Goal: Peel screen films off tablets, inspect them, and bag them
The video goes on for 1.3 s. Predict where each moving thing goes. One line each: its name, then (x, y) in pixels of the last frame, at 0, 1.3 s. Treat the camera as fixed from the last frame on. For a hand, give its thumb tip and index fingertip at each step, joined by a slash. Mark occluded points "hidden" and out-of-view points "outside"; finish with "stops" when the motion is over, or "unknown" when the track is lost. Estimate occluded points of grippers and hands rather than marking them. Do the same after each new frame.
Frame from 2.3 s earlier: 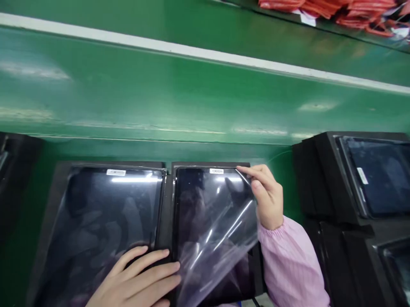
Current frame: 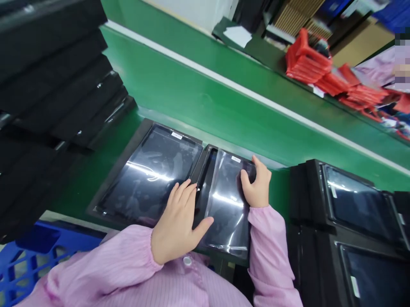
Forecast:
dark grey tablet: (224, 203) (157, 182)
clear screen film with white label: (229, 205) (158, 185)
left hand: (210, 214)/(198, 189) (131, 173)/(136, 163)
right hand: (243, 171)/(250, 156) (193, 148)/(204, 137)

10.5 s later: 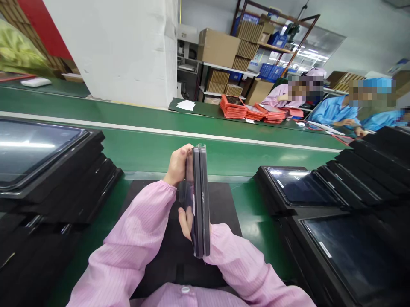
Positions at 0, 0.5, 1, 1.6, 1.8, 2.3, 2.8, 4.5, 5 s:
dark grey tablet: (195, 201) (200, 189) (187, 186) (191, 188) (194, 183) (197, 178) (195, 174) (198, 206) (194, 205)
dark grey tablet: (205, 201) (213, 189) (195, 186) (201, 187) (209, 183) (212, 179) (211, 173) (212, 210) (210, 212)

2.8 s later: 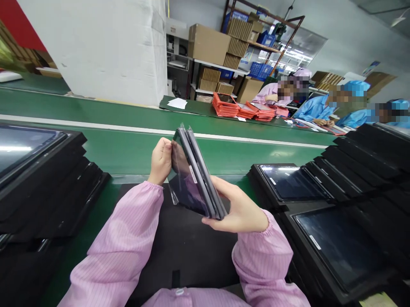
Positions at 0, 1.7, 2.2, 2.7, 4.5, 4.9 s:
dark grey tablet: (188, 177) (192, 210) (188, 210) (161, 199) (166, 206) (165, 215)
dark grey tablet: (205, 175) (207, 214) (205, 218) (171, 194) (176, 204) (175, 214)
left hand: (169, 142)/(170, 151) (179, 149)/(182, 153) unknown
right hand: (202, 222)/(193, 171) (180, 233)/(195, 187) (180, 242)/(193, 191) (173, 254)/(163, 193) (171, 273)/(172, 211) (168, 263)/(178, 224)

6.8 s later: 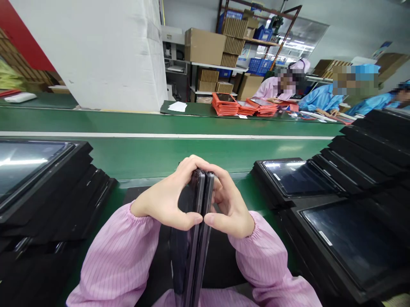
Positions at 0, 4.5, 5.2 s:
dark grey tablet: (204, 239) (207, 240) (154, 230)
left hand: (202, 223)/(212, 176) (169, 163)/(199, 178) (145, 139)/(177, 177)
right hand: (200, 221)/(201, 167) (174, 244)/(175, 228) (190, 220)/(195, 206)

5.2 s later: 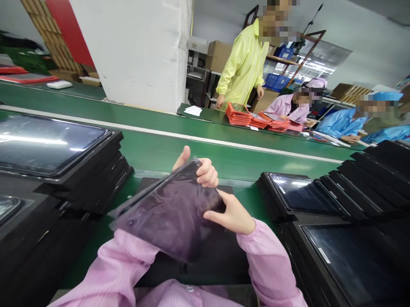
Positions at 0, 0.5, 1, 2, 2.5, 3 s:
dark grey tablet: (173, 213) (202, 222) (183, 210) (186, 208) (184, 208) (175, 204)
clear plastic back film: (173, 215) (202, 222) (183, 210) (137, 244) (109, 265) (126, 216)
left hand: (180, 137)/(198, 172) (175, 215)/(188, 214) (171, 234)/(169, 219) (170, 238)/(173, 221) (170, 236)/(170, 225) (166, 233)/(162, 221)
right hand: (201, 212)/(205, 202) (216, 215)/(213, 213) (208, 204)/(211, 206) unknown

